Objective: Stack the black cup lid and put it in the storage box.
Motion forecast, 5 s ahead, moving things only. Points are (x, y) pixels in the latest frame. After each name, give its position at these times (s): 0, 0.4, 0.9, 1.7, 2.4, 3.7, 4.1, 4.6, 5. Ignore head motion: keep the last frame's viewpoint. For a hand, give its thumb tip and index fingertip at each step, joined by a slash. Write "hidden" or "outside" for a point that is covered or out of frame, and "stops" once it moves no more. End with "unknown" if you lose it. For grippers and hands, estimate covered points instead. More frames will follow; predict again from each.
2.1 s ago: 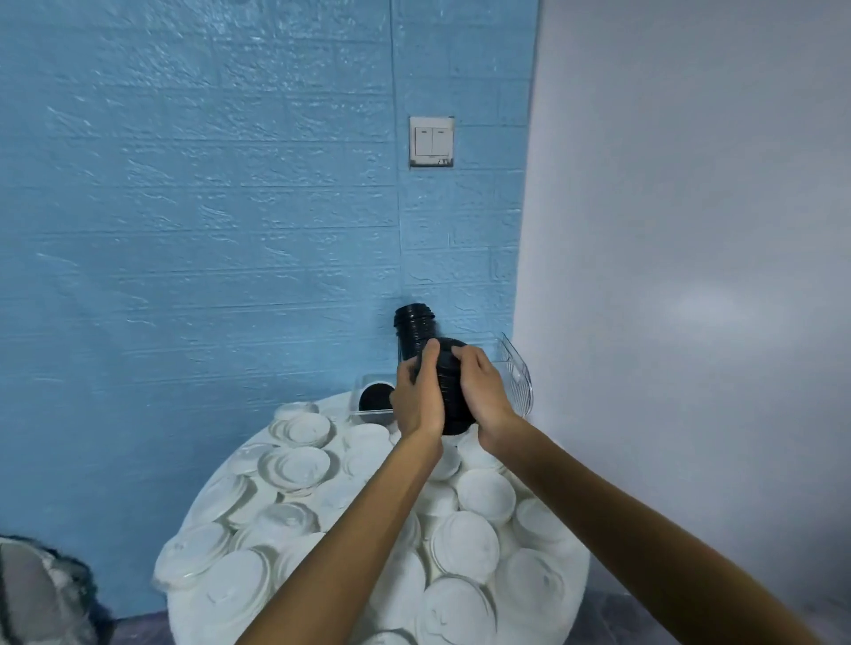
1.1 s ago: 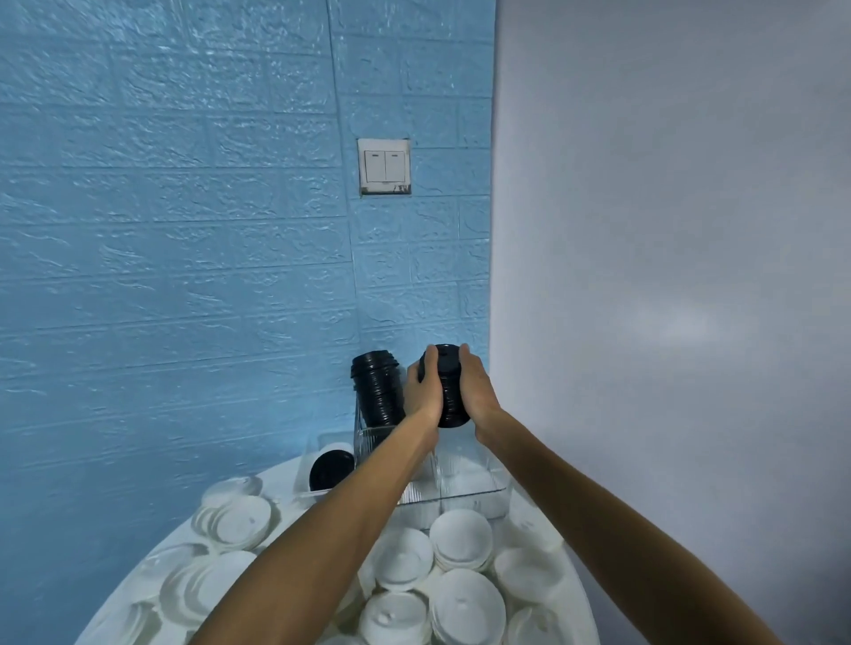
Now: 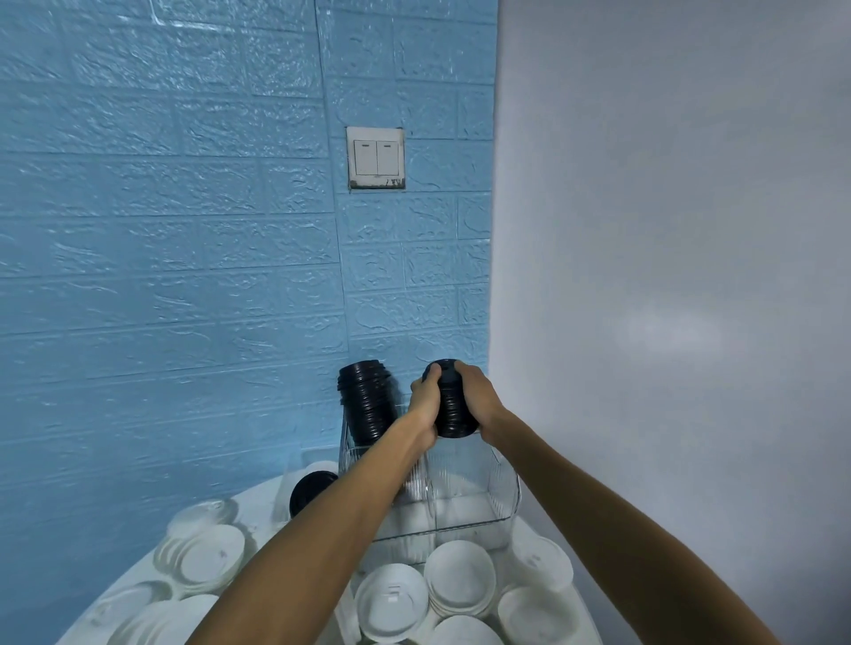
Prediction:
stack of black cup lids: (452, 398) (453, 396) (449, 398) (449, 395) (449, 401) (448, 422) (449, 434) (454, 448) (455, 454)
left hand: (441, 365)/(442, 379) (443, 363)/(441, 375) (446, 361)/(440, 376) (442, 362)/(432, 372) (432, 364)/(422, 377) (440, 381)/(431, 393) (443, 385)/(421, 384) (446, 404)/(438, 403) (439, 414)/(438, 405)
right hand: (454, 362)/(443, 372) (456, 364)/(445, 371) (456, 365)/(444, 373) (458, 363)/(441, 371) (454, 372)/(438, 383) (448, 383)/(441, 396) (453, 381)/(440, 399) (446, 401)/(445, 401) (451, 401)/(448, 410)

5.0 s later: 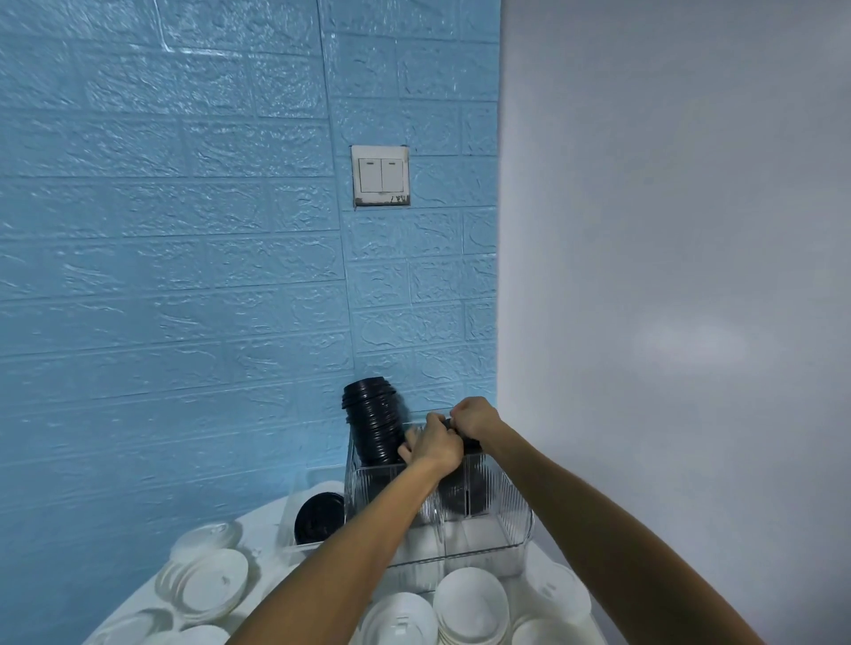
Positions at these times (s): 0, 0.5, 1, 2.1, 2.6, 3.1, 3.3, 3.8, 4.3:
short stack of black cup lids: (319, 517) (319, 517) (319, 517) (334, 514) (315, 487) (368, 434) (423, 419) (447, 433) (451, 434)
left hand: (447, 433)/(446, 423) (428, 433)/(427, 401) (414, 410)/(415, 390) (327, 510)/(326, 479) (317, 485)/(309, 457) (360, 415)/(362, 406) (387, 441)/(382, 420) (378, 489)/(377, 447) (387, 485)/(377, 442)
right hand: (459, 419)/(456, 429) (447, 441)/(453, 440) (439, 398)/(451, 403) (351, 519)/(349, 532) (345, 509)/(351, 493) (346, 469)/(353, 401) (407, 451)/(417, 394) (425, 458)/(444, 414) (430, 448)/(453, 397)

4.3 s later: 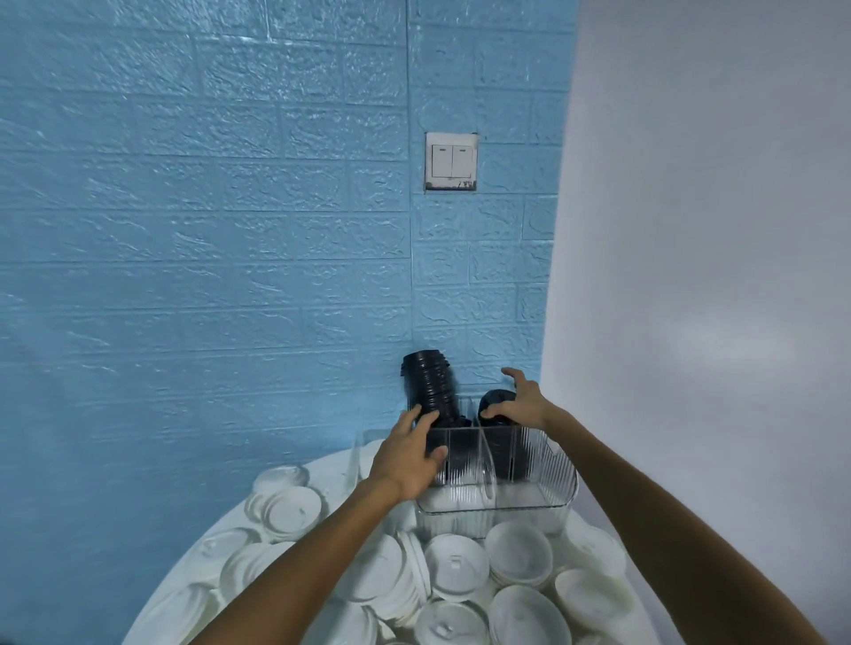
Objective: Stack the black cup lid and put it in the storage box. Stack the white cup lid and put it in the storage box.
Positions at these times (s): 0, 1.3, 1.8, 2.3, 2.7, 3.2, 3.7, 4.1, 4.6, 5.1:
short stack of black cup lids: (499, 407) (504, 457) stops
left hand: (445, 443)/(435, 406) outside outside outside outside outside outside outside outside outside
right hand: (481, 416)/(502, 373) outside outside outside outside outside outside outside outside outside

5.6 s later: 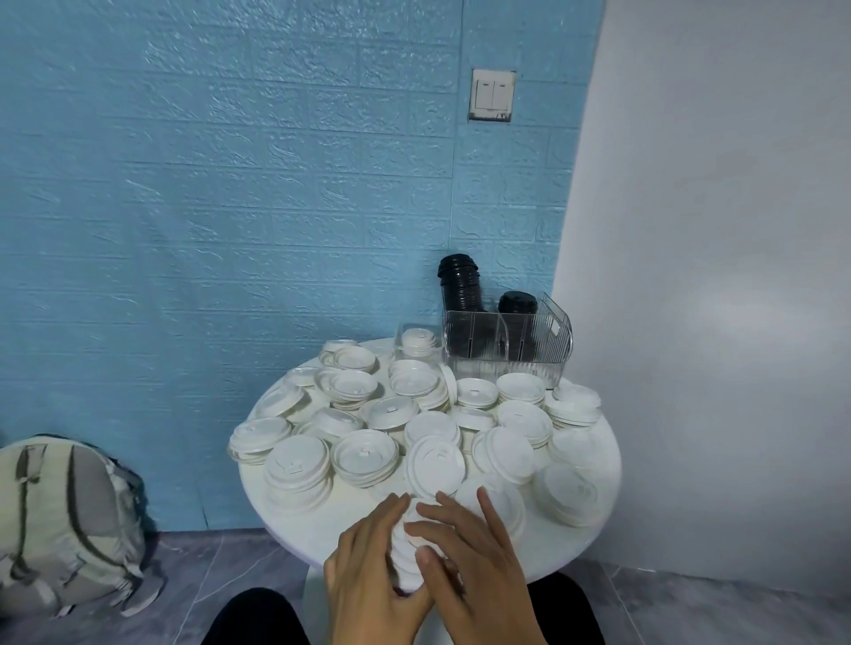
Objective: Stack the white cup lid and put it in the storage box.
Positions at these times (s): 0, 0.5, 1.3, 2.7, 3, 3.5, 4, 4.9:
few nested white cup lids: (495, 504) (483, 506) (476, 493) (415, 524) hidden hidden hidden hidden
white cup lid: hidden hidden hidden (491, 520) (425, 521) (416, 526) (413, 532) (411, 522)
few nested white cup lids: (435, 467) (435, 467) (435, 467) (435, 467) (435, 467) (435, 467) (435, 467) (428, 449)
left hand: (436, 571)/(413, 498) (462, 573)/(420, 508) (453, 577)/(417, 508) (451, 562)/(426, 508) (443, 558)/(411, 496) (435, 569)/(410, 490) (439, 552)/(416, 500) (444, 547)/(416, 508)
right hand: (421, 548)/(407, 534) (460, 539)/(469, 500) (457, 516)/(471, 486) (467, 547)/(472, 516) (420, 555)/(422, 520) (400, 566)/(400, 535) (396, 563)/(394, 532) (405, 463)/(432, 423)

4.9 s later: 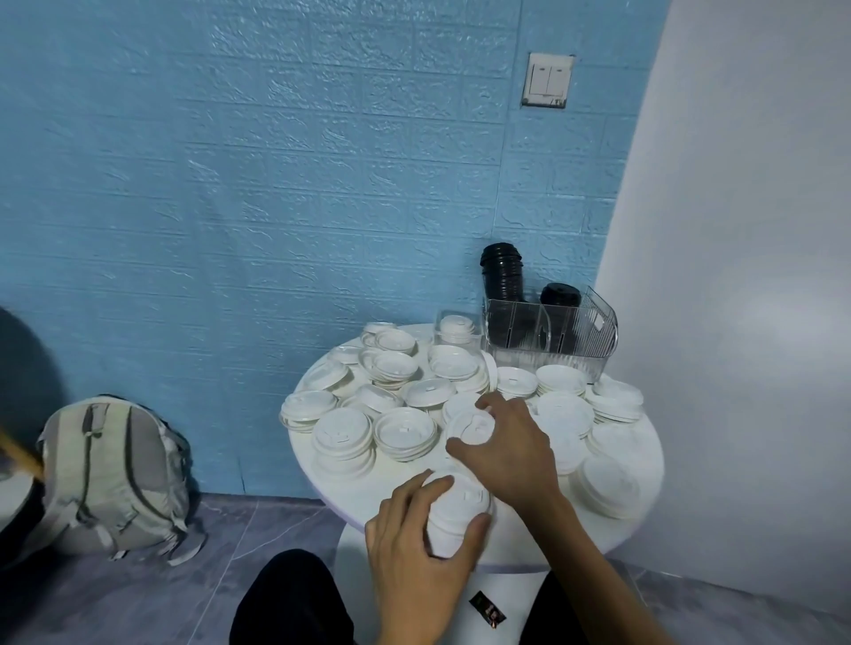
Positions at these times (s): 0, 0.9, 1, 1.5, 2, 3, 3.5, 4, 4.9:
few nested white cup lids: (471, 431) (461, 496) (460, 495) (461, 488) hidden hidden hidden hidden hidden
few nested white cup lids: (406, 434) (406, 434) (406, 434) (406, 434) (400, 432) (455, 441) (466, 479) (458, 490) (456, 487)
left hand: (488, 523)/(461, 485) (479, 530)/(442, 468) (475, 525)/(441, 463) (486, 518)/(454, 465) (495, 523)/(448, 473) (498, 528)/(436, 448) (502, 533)/(434, 442) (493, 533)/(443, 461) (465, 507)/(449, 470)
right hand: (449, 442)/(476, 406) (436, 512)/(443, 459) (434, 511)/(441, 460) (437, 480)/(444, 460) (382, 468)/(389, 432) (483, 407)/(471, 401) (484, 447)/(465, 455) (458, 476)/(455, 466) (460, 470)/(432, 450)

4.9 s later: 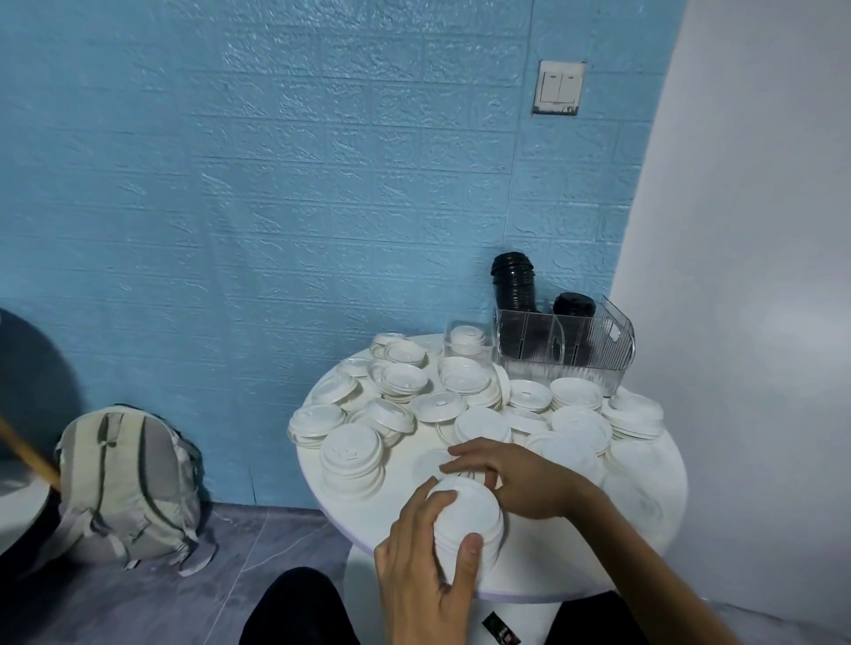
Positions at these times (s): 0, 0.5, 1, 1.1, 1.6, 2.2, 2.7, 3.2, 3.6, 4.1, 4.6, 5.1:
white cup lid: (433, 467) (460, 468) (466, 461) (464, 483) (477, 508) (476, 506) (473, 505) hidden hidden hidden hidden hidden
few nested white cup lids: (481, 428) (481, 428) (481, 428) (481, 428) (481, 428) (504, 426) (493, 420) (470, 502) (476, 501) (471, 497) (463, 493) (461, 497)
few nested white cup lids: (437, 407) (437, 407) (437, 407) (437, 407) (437, 407) (437, 407) (437, 407) (437, 407) (437, 407) (437, 407) (432, 424) (455, 398)
left hand: (476, 533)/(459, 492) (476, 533)/(461, 493) (483, 536)/(443, 475) (488, 546)/(422, 469) (490, 543)/(459, 482) (503, 559)/(471, 496) (505, 559)/(468, 489) (499, 554)/(428, 470) (490, 556)/(459, 480) (502, 548)/(464, 483) (500, 547)/(455, 479) (496, 540)/(449, 478)
right hand: (471, 489)/(442, 468) (474, 488)/(474, 478) (475, 490)/(481, 440) (468, 517)/(467, 454) (456, 534)/(453, 487) (478, 448)/(481, 430) (472, 441)/(487, 394) (451, 540)/(457, 470) (449, 535)/(455, 471) (466, 485)/(454, 454) (420, 454)/(426, 404) (445, 427)/(457, 380)

